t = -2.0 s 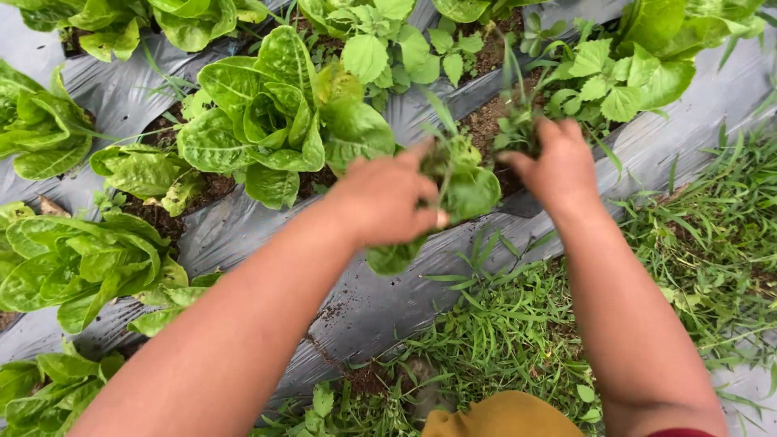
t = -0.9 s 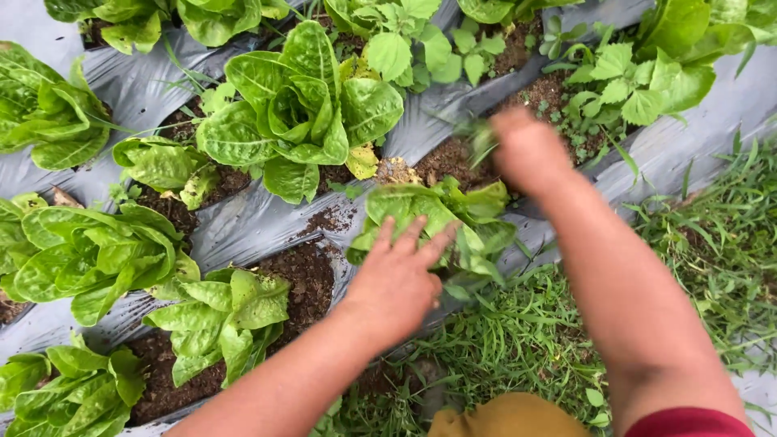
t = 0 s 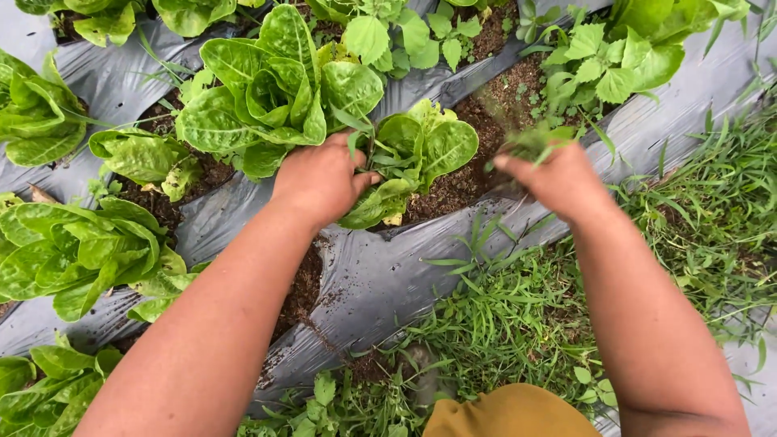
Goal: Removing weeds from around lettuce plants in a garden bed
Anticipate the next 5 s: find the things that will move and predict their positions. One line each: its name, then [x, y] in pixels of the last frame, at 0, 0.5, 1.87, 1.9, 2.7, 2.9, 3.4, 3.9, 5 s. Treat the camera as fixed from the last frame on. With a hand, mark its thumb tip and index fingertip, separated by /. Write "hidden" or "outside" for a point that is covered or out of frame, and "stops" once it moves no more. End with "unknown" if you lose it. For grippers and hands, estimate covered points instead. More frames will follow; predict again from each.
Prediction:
thin grass weed: [368, 143] [368, 146] [338, 200] [333, 206] hidden hidden hidden hidden hidden
broadleaf weed bunch: [197, 85] [197, 85] [197, 85] [197, 85] [197, 85] [197, 85] [197, 85] [268, 126] [213, 96]
small lettuce plant: [415, 158] [411, 160] [413, 199] stops
large lettuce plant: [274, 95] [274, 95] [274, 95] [274, 95] [274, 95] [274, 95] [277, 57] [276, 57] [266, 69]
left hand: [373, 179]/[359, 176] [368, 177]/[356, 177] [341, 247]/[316, 260] [337, 256]/[311, 269] [404, 281]/[392, 272] [335, 230]/[337, 218] [281, 179]/[263, 171] [285, 148]/[292, 148] [223, 142]/[221, 110]
right hand: [499, 170]/[508, 154] [446, 196]/[452, 200] [446, 223]/[448, 219] [446, 224]/[448, 220] [486, 358]/[473, 294] [437, 329]/[431, 280] [299, 134]/[301, 104] [311, 136]/[298, 107] [306, 147]/[290, 118]

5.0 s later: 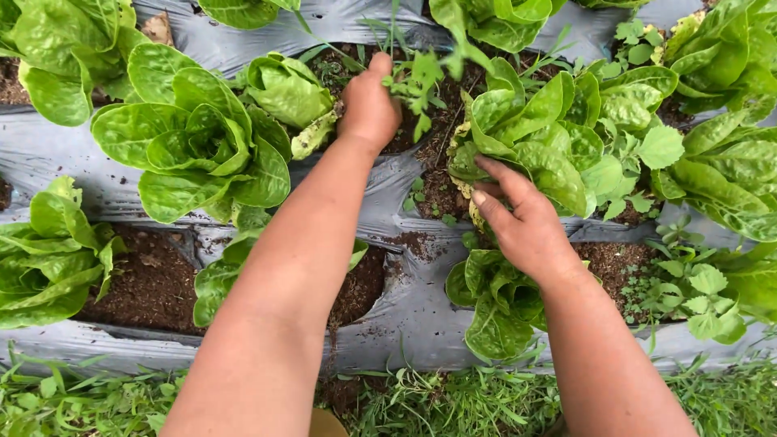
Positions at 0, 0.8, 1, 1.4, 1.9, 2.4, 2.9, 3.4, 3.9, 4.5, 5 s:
broadleaf weed bunch: [420, 83] [441, 105] [448, 70] [383, 52] [447, 160] [457, 160] [432, 378] [442, 326] [434, 319] [440, 327] [428, 320]
large lettuce plant: [534, 136] [535, 138] [533, 140] [533, 136] [532, 134] [533, 135] [523, 130] [525, 128] [523, 139] [520, 144] [502, 109]
left hand: [371, 110]/[396, 86] [395, 103]/[382, 101] [380, 95]/[389, 110] [401, 45]/[404, 63] [417, 186]/[400, 192] [440, 203]/[431, 205] outside/[396, 399] [414, 421]/[430, 377] [415, 414]/[430, 367] [417, 306]/[439, 307] [451, 195]/[485, 168]
right hand: [477, 198]/[477, 161] [474, 200]/[475, 163] [473, 200]/[473, 165] [472, 200]/[473, 163] [473, 195]/[476, 163] [479, 187]/[478, 159] [466, 199]/[449, 180] [433, 175]/[430, 166] [438, 214]/[437, 198] [538, 432]/[525, 434] [615, 257]/[602, 234]

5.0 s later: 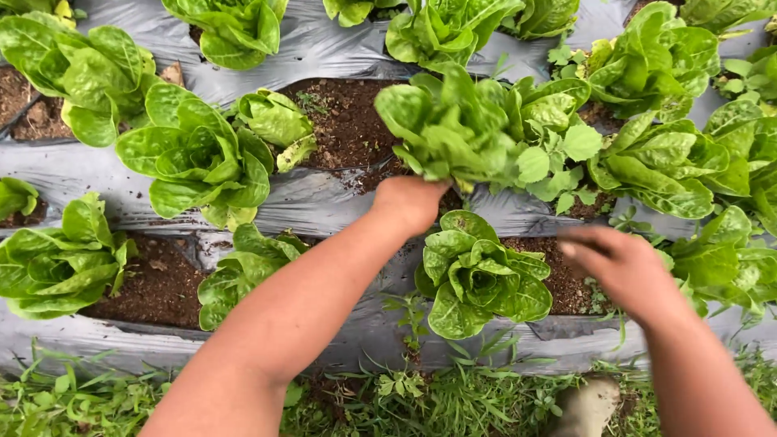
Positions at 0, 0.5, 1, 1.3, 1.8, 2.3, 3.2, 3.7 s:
small weed sprigs: hidden hidden hidden hidden [427, 230] [443, 205] hidden hidden
large lettuce plant: [449, 127] [421, 113] [417, 112] [412, 108] [417, 108] [411, 114] [447, 130] [447, 130]
left hand: [422, 206]/[452, 182] [406, 194]/[433, 168] [407, 189]/[430, 164] [401, 189]/[426, 164] [401, 189]/[429, 167] [394, 191]/[427, 167] [421, 211]/[437, 198] [420, 236]/[418, 197]
right hand: [565, 249]/[557, 232] [472, 208]/[466, 200] [469, 197]/[476, 197] [486, 169]/[492, 149] [427, 252]/[430, 226] [428, 227]/[454, 202] [568, 297]/[572, 275] [545, 204]/[545, 202]

